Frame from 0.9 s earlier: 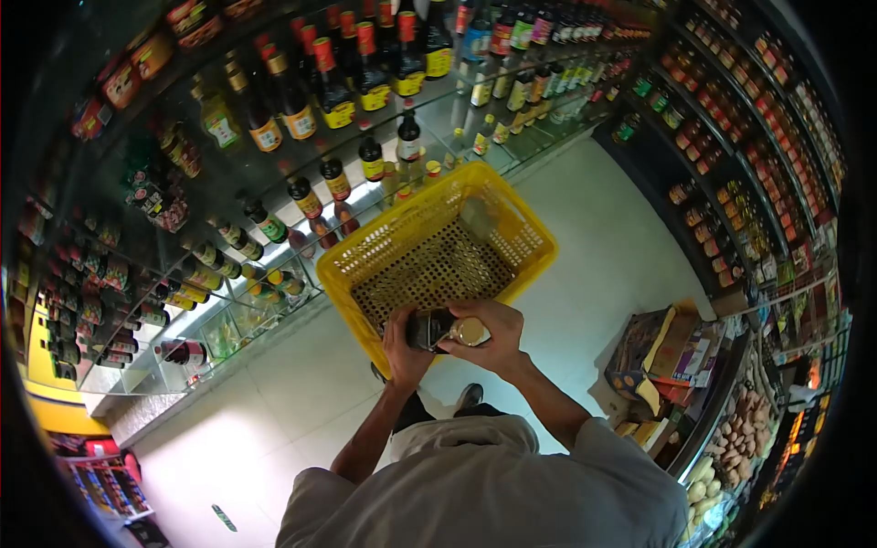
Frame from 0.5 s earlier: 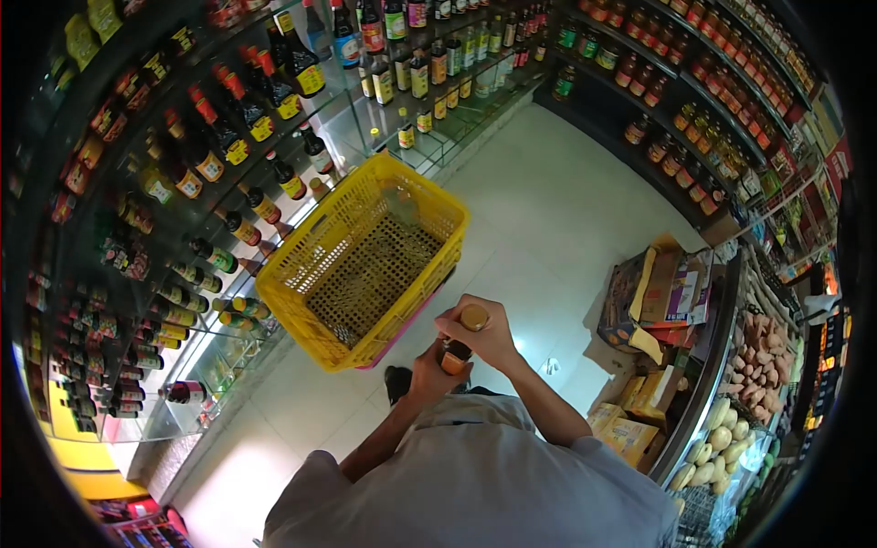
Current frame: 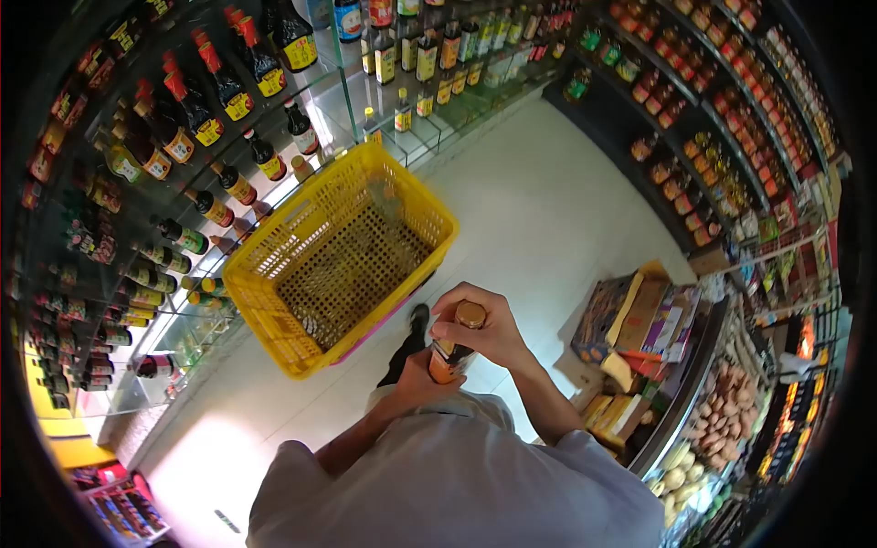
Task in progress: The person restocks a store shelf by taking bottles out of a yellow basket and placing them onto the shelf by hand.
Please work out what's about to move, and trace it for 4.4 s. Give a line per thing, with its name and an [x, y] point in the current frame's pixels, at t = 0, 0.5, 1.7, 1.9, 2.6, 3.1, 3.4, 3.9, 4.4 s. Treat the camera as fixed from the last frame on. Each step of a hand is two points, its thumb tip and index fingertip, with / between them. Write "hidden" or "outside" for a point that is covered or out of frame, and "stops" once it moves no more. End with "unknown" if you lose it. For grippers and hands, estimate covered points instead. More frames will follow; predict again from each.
dark sauce bottle with gold cap and orange label: [452, 348] [491, 243] [532, 121] [490, 103] [423, 79] [423, 78] [424, 79] [420, 85] [403, 70]
left hand: [462, 378]/[452, 354] [487, 272]/[480, 241] [499, 133]/[512, 130] [460, 118]/[472, 124] [399, 87]/[407, 92] [401, 85]/[411, 88] [404, 86]/[412, 90] [396, 94]/[403, 101] [404, 93]/[390, 86]
right hand: [437, 331]/[435, 309] [467, 218]/[474, 222] [537, 131]/[543, 124] [508, 111]/[504, 97] [434, 77]/[424, 63] [432, 77]/[424, 64] [434, 77]/[427, 64] [429, 76]/[421, 63] [405, 58]/[401, 52]

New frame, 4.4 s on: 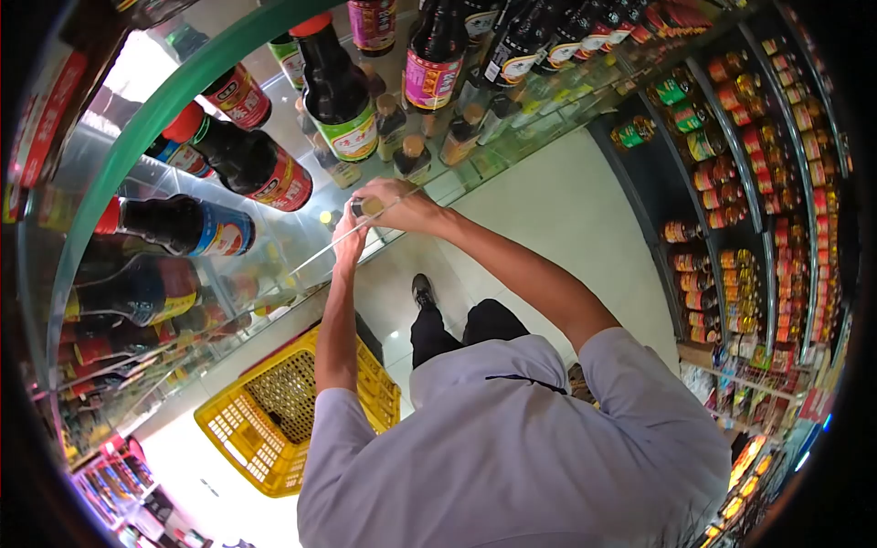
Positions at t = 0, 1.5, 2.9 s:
left hand: [372, 219]/[354, 199] [367, 222]/[357, 217] [410, 326]/[410, 313]
right hand: [359, 221]/[357, 192] [345, 204]/[353, 186] [536, 329]/[530, 327]

